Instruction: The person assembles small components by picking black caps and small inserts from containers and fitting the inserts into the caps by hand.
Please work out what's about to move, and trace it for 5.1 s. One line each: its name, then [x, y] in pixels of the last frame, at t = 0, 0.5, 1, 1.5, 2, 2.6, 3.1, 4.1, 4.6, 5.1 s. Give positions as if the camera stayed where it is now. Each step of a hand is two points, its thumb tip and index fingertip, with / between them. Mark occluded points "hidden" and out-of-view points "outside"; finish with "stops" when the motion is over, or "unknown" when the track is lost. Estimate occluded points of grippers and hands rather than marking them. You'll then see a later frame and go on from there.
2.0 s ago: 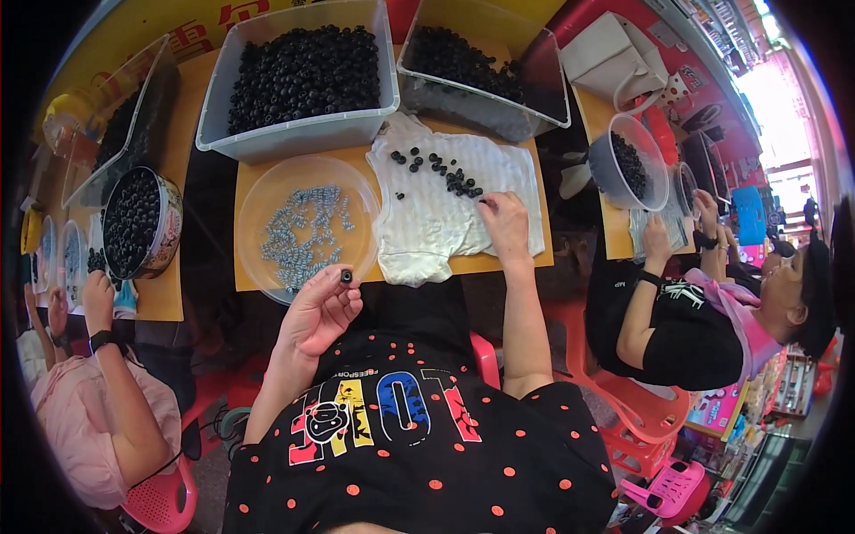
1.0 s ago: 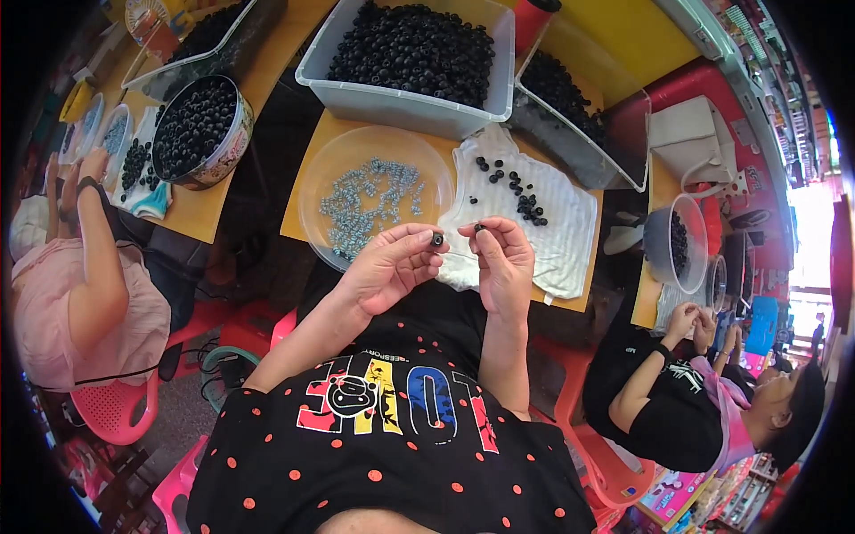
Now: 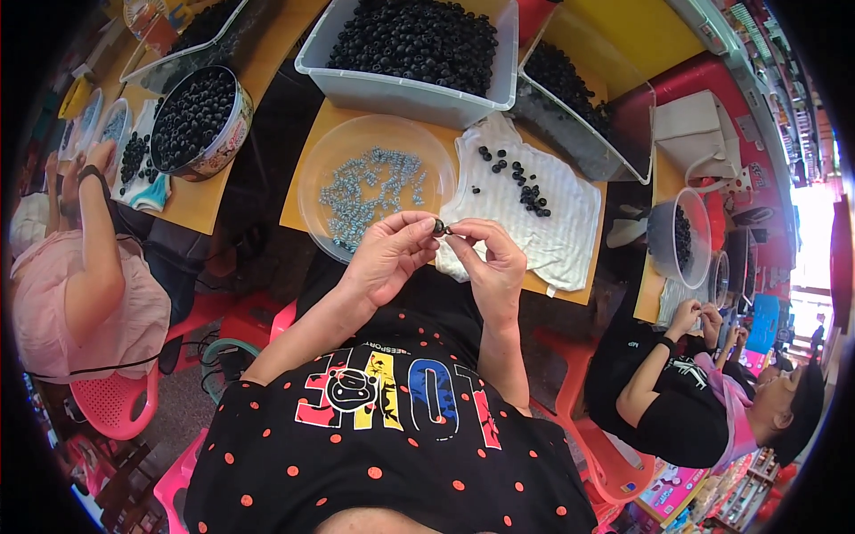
black round cap: [438, 227] [440, 226] [435, 229] [432, 254] [438, 231] hidden hidden hidden hidden hidden
black round cap: hidden hidden hidden hidden hidden hidden hidden [383, 270] [332, 257] [358, 220]
left hand: [424, 220]/[430, 218] [429, 224]/[436, 218] [425, 225]/[434, 221] [424, 249]/[430, 223] [433, 229]/[437, 207] [433, 114]/[429, 90] [419, 234]/[414, 237] [379, 276]/[383, 263] [329, 261]/[332, 249] [347, 225]/[357, 210]
right hand: [452, 240]/[457, 229] [449, 239]/[454, 230] [442, 244]/[448, 236] [431, 268]/[430, 244] [464, 250]/[463, 229] [479, 201]/[484, 193] [498, 177]/[498, 166] [417, 192]/[414, 184] [332, 170]/[336, 165] [371, 225]/[364, 213]

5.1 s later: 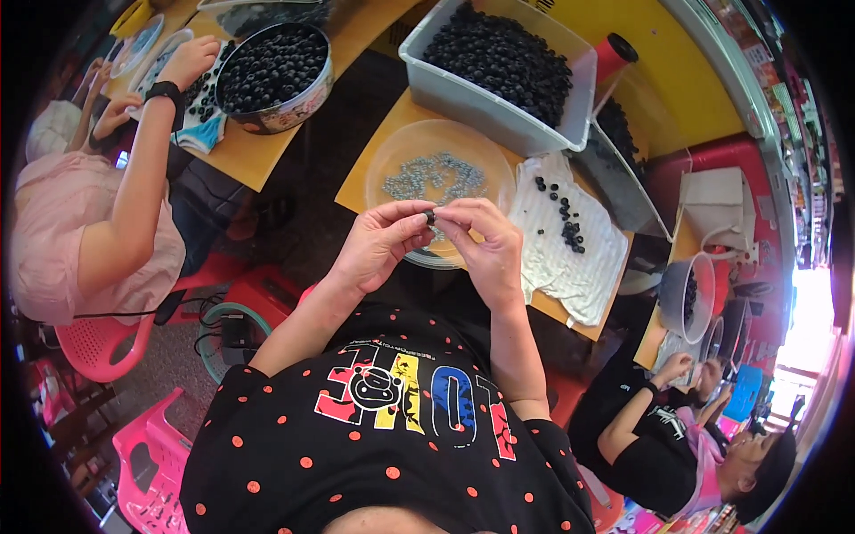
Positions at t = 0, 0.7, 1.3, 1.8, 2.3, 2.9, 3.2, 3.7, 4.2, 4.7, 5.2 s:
black round cap: [429, 216] [475, 241] [497, 244] [504, 246] [497, 252] [488, 268] [485, 278] hidden hidden hidden hidden
small black plug: [540, 231] [540, 231] [543, 229] [515, 254] [503, 259] hidden hidden hidden hidden hidden hidden
black round cap: [580, 250] [580, 250] [580, 250] [580, 250] [580, 250] [580, 250] [580, 250] [580, 250] [571, 249] [482, 259] [413, 244]
left hand: [418, 218]/[429, 206] [463, 237]/[471, 231] [489, 236]/[495, 233] [492, 242]/[499, 236] [488, 248]/[496, 239] [486, 261]/[494, 242] [481, 275]/[488, 246] [519, 119]/[519, 115] [528, 188]/[533, 178] [477, 266]/[483, 250] [405, 250]/[411, 235]
right hand: [444, 223]/[442, 211] [491, 256]/[499, 243] [539, 237]/[544, 226] [511, 263]/[519, 252] [499, 267]/[508, 258] [487, 277]/[499, 257] [479, 286]/[486, 272] [579, 260]/[587, 249] [576, 255]/[575, 246] [497, 253]/[491, 249] [487, 197]/[488, 193]

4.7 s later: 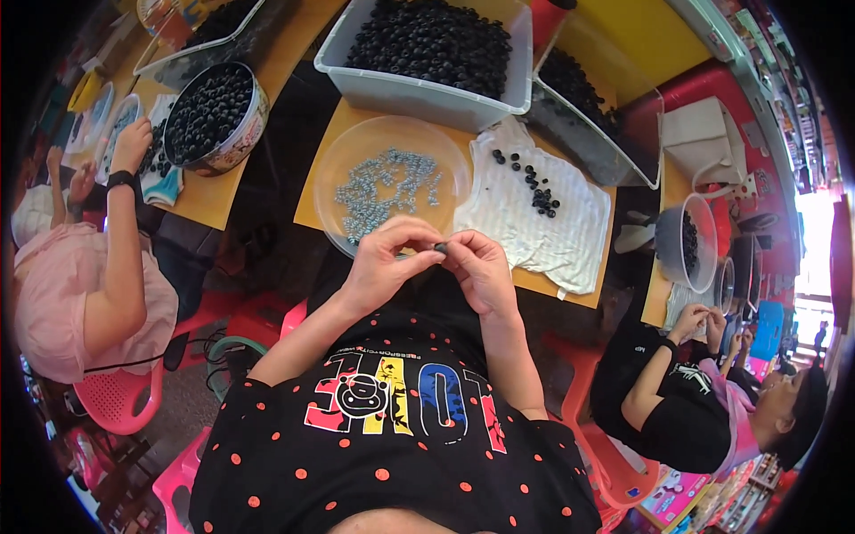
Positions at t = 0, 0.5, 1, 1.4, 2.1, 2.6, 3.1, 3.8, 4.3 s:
black round cap: [441, 248] [371, 248] [372, 246] [403, 219] [427, 236] [427, 243] [431, 237] [438, 226] [436, 227]
small black plug: [545, 180] [545, 180] [545, 180] [545, 180] [545, 180] [545, 180] [526, 190] [484, 213] [443, 232]
small silver-blue insert: hidden hidden hidden [440, 215] [433, 235] hidden hidden hidden hidden
left hand: [435, 257]/[438, 240] [364, 256]/[366, 239] [368, 251]/[370, 235] [391, 222]/[400, 209] [414, 235]/[426, 223] [417, 239]/[426, 231] unknown
right hand: [457, 239]/[450, 236] [441, 183]/[442, 178] [434, 187]/[437, 183] [448, 213]/[443, 212] [443, 240]/[438, 236] [445, 237]/[445, 223] [546, 175]/[547, 172] [491, 219]/[485, 206] [449, 239]/[450, 225]

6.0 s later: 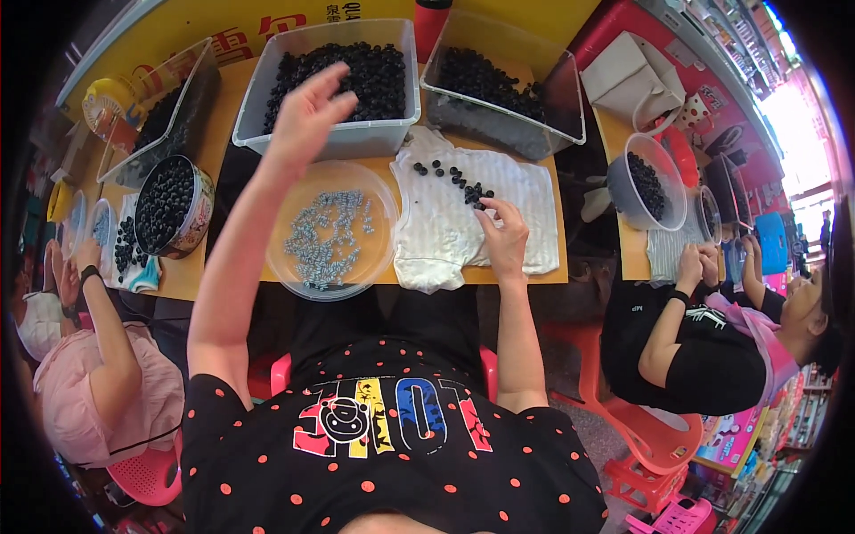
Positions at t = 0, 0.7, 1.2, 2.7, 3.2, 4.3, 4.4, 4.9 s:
black round cap: [480, 206] [335, 267] [319, 263] [378, 261] [387, 247] [387, 271] [387, 276] [386, 246]
small black plug: hidden hidden hidden [480, 204] [430, 235] [393, 271] hidden hidden
left hand: [351, 95]/[344, 69] [329, 272]/[332, 262] [314, 267]/[316, 255] [368, 263]/[372, 251] [376, 251]/[380, 240] [375, 264]/[380, 243] [376, 270]/[382, 248] [376, 244]/[383, 225]
right hand: [480, 214]/[487, 198] [378, 214]/[377, 207] [362, 208]/[361, 203] [485, 207]/[490, 203] [434, 243]/[433, 228] [387, 281]/[384, 258] [386, 286]/[381, 264] [450, 225]/[447, 208]

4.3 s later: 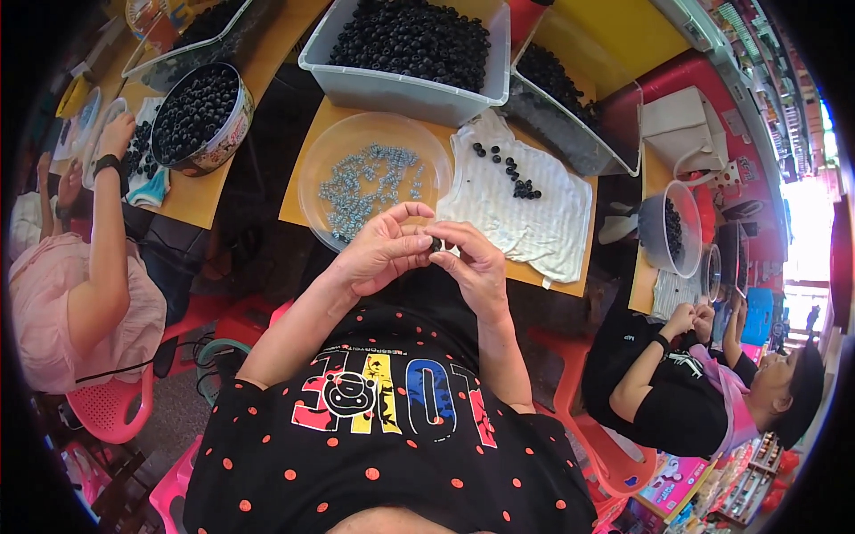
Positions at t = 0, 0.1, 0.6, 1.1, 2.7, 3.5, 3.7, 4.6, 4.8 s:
black round cap: [436, 244] [433, 249] [438, 218] hidden hidden hidden hidden hidden hidden
black round cap: [537, 195] [537, 195] [537, 195] [541, 196] [374, 205] [401, 206] [404, 210] [424, 223] [426, 225]
small silver-blue insert: hidden hidden hidden hidden [420, 173] [409, 200] [409, 206] hidden hidden
left hand: [427, 234]/[433, 213] [425, 240]/[432, 218] [430, 213]/[438, 196] [456, 101]/[460, 79] [371, 206]/[379, 198] [394, 207]/[401, 200] [396, 212]/[403, 204] [405, 222]/[413, 216] [408, 223]/[415, 217]
right hand: [431, 254]/[436, 229] [429, 258]/[431, 235] [498, 213]/[498, 195] [538, 207]/[544, 195] [427, 173]/[422, 166] [417, 210]/[419, 198] [417, 214]/[419, 202] [476, 209]/[476, 195] [534, 200]/[541, 190]

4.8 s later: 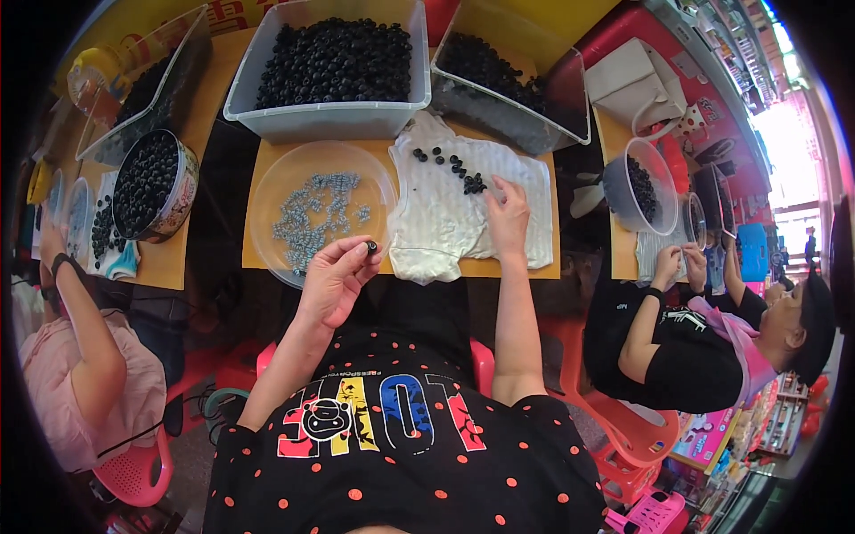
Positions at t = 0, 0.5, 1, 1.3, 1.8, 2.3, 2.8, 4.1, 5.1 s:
black round cap: [371, 247] [372, 247] [391, 232] [397, 235] [393, 243] [393, 267] [390, 242] hidden hidden
small black plug: hidden hidden [438, 217] [414, 234] [399, 245] hidden hidden hidden hidden
black round cap: hidden hidden hidden hidden hidden hidden hidden [339, 275] [329, 254]
left hand: [359, 247]/[366, 239] [360, 248]/[367, 240] [379, 234]/[387, 224] [383, 236]/[390, 226] [382, 245]/[390, 231] [383, 262]/[390, 232] [380, 241]/[386, 213] [333, 278]/[338, 260] [321, 257]/[328, 246]
right hand: [488, 193]/[494, 180] [472, 198]/[471, 186] [440, 224]/[442, 210] [417, 242]/[418, 229] [400, 253]/[405, 242] [389, 280]/[385, 254] [438, 231]/[437, 209] [383, 216]/[381, 205] [359, 197]/[354, 195]

